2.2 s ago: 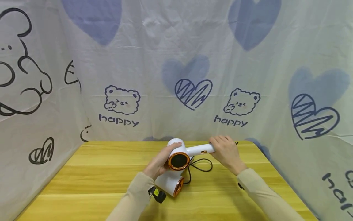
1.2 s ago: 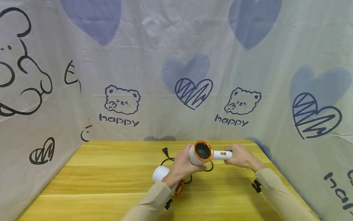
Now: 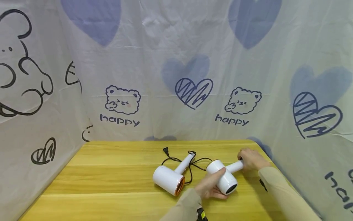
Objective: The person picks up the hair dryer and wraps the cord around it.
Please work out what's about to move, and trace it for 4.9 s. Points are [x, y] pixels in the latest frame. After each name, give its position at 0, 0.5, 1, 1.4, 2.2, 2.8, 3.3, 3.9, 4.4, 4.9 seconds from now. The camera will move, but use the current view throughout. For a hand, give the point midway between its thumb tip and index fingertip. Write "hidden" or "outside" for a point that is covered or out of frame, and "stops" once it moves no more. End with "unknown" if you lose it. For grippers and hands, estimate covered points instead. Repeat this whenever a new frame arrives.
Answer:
left hand: [221, 171] [228, 177] [227, 175] [227, 175] [215, 173] [195, 168] [177, 180] [172, 178] stops
right hand: [238, 163] [243, 165] [240, 163] [238, 162] [235, 156] [217, 154] [202, 160] [192, 158] [188, 162] [187, 158]

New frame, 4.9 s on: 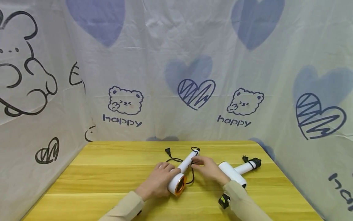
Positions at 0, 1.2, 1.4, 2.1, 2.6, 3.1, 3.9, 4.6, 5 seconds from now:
white hair dryer with copper ring: [175, 176] [170, 157] [167, 157] [159, 156] [155, 161] [153, 163] [154, 161] stops
left hand: [176, 178] [169, 153] [164, 151] [157, 147] [157, 151] [154, 154] [156, 152] [155, 149] [157, 151]
right hand: [190, 159] [205, 134] [204, 135] [199, 147] [198, 158] [194, 158] [194, 155] [192, 158] [193, 169]

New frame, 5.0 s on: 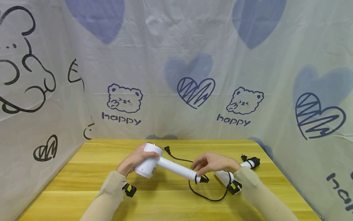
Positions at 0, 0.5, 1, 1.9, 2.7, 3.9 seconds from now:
white hair dryer with copper ring: [154, 161] [156, 155] [158, 150] [158, 149] [158, 153] [154, 150]
left hand: [156, 150] [156, 144] [155, 139] [152, 138] [156, 143] [153, 140]
right hand: [192, 168] [193, 154] [193, 141] [196, 134] [193, 139] [194, 143]

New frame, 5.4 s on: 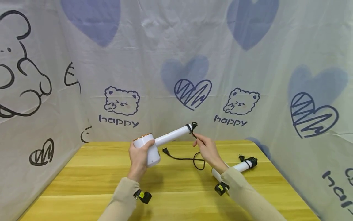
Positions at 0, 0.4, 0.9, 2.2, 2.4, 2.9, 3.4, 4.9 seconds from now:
white hair dryer with copper ring: [153, 147] [154, 149] [156, 152] [154, 152] [153, 150] [152, 149] [153, 149] [155, 156]
left hand: [148, 138] [150, 140] [155, 144] [151, 141] [150, 140] [148, 139] [147, 140] [153, 147]
right hand: [192, 136] [195, 144] [201, 146] [190, 142] [189, 140] [190, 137] [191, 136] [197, 139]

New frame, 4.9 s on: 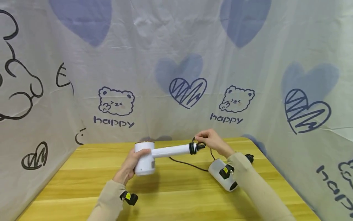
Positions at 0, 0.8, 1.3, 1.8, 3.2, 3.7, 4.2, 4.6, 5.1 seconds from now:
right hand: [193, 138] [189, 140] [186, 136] [188, 136] [197, 142] [192, 145] [189, 142] [188, 141] [188, 136]

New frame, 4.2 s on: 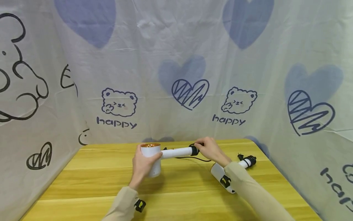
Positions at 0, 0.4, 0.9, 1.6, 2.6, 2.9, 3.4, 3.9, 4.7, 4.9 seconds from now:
white hair dryer with copper ring: [157, 157] [157, 156] [156, 154] [153, 152] [157, 159] [154, 160] [154, 159] [158, 159] [156, 151] [154, 150]
left hand: [154, 147] [154, 146] [151, 144] [147, 143] [155, 150] [154, 150] [154, 148] [156, 146] [150, 141] [149, 141]
right hand: [191, 143] [191, 142] [190, 137] [189, 141] [200, 147] [194, 148] [191, 149] [190, 147] [190, 138] [191, 138]

